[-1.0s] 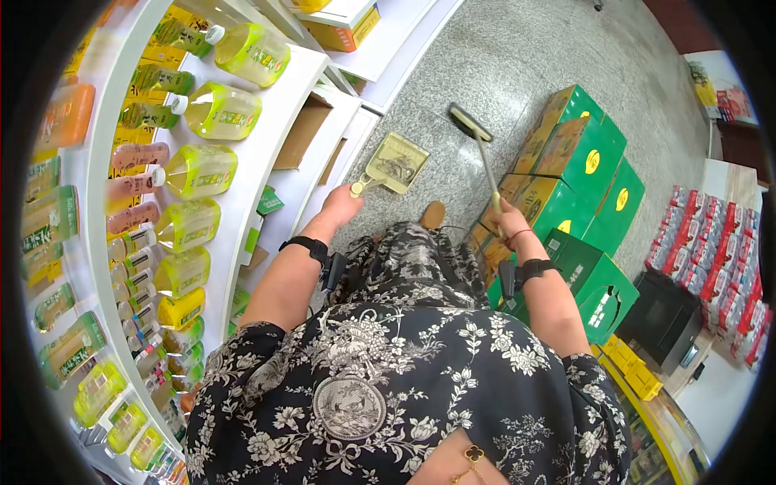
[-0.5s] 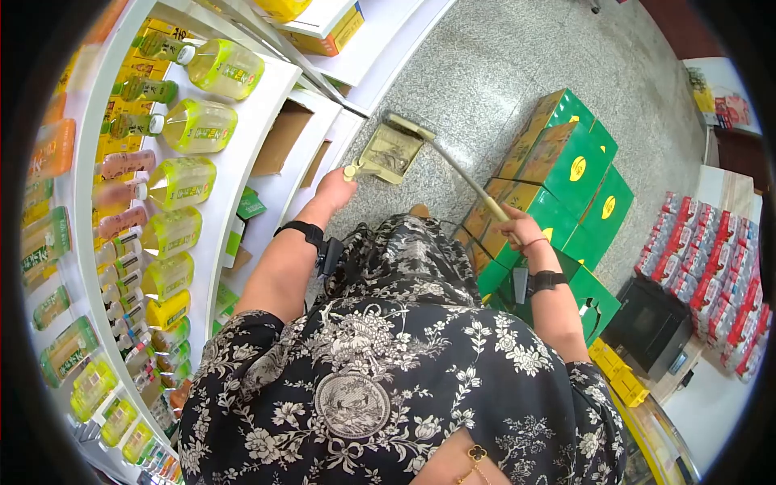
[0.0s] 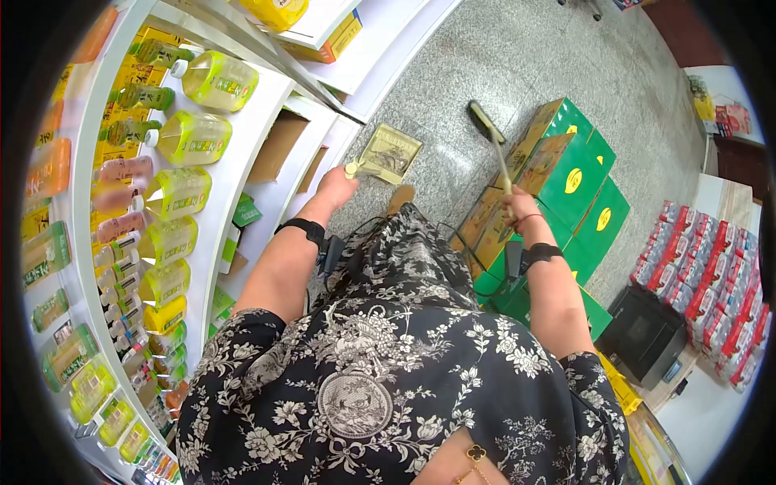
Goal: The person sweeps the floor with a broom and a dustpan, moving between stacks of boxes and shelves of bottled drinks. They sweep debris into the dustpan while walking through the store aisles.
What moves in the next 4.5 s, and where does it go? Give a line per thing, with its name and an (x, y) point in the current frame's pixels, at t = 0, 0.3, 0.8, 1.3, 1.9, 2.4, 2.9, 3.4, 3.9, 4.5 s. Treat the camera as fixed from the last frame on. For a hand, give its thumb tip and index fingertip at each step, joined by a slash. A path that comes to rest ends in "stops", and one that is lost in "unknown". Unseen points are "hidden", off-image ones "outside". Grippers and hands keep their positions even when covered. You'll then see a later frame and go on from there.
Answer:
pale green long-handled dustpan: (389, 154) (394, 134) (403, 98) (416, 77) (440, 58) (477, 40) (495, 35) (498, 22) outside outside
pale green broom: (497, 144) (447, 139) (497, 103) (479, 83) (527, 59) (551, 50) (573, 54) (579, 48) (571, 20) (600, 40)
left hand: (354, 182)/(351, 177) (364, 155)/(363, 152) (378, 118)/(376, 116) (391, 93)/(390, 92) (410, 78)/(405, 77) (452, 54)/(446, 56) (469, 42)/(463, 44) (478, 23)/(472, 25) outside outside
right hand: (503, 197)/(506, 189) (490, 201)/(489, 180) (529, 168)/(534, 157) (511, 137)/(512, 124) (564, 106)/(563, 101) (585, 94)/(579, 87) (617, 98)/(609, 92) (602, 79)/(597, 78) (611, 60)/(605, 59) (608, 55)/(608, 57)

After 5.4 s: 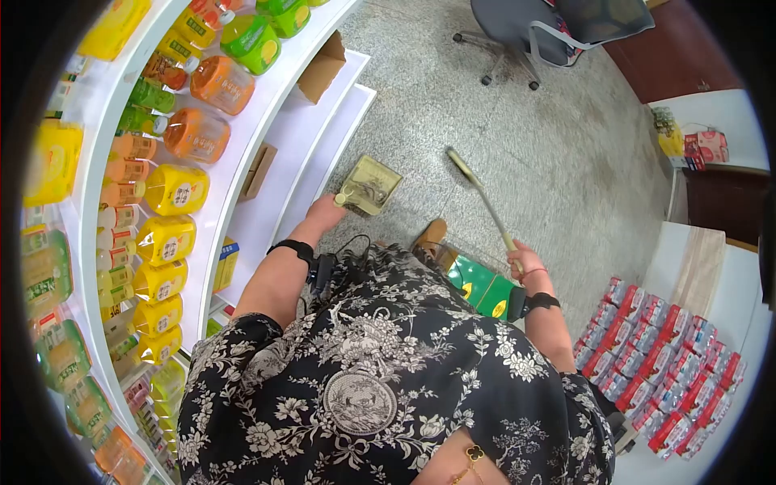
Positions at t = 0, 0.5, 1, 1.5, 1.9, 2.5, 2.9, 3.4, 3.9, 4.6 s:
pale green long-handled dustpan: (369, 186) (419, 164) (450, 158) (465, 152) (481, 135) (510, 115) (519, 102) (532, 105) (567, 122) (598, 141)
pale green broom: (483, 195) (530, 202) (506, 185) (563, 214) (567, 208) (544, 148) (577, 172) (580, 168) (593, 162) (642, 226)
left hand: (340, 213)/(339, 207) (393, 188)/(390, 186) (427, 176)/(423, 173) (440, 160)/(437, 159) (455, 142)/(453, 141) (492, 112)/(485, 112) (496, 97)/(491, 97) (515, 105)/(509, 104) (553, 117)/(546, 116) (584, 129)/(580, 129)
right hand: (508, 255)/(514, 240) (529, 239)/(531, 231) (534, 230)/(530, 216) (564, 253)/(564, 247) (560, 231)/(562, 232) (565, 193)/(560, 185) (581, 210)/(582, 212) (581, 200)/(582, 204) (612, 210)/(606, 205) (638, 242)/(636, 243)

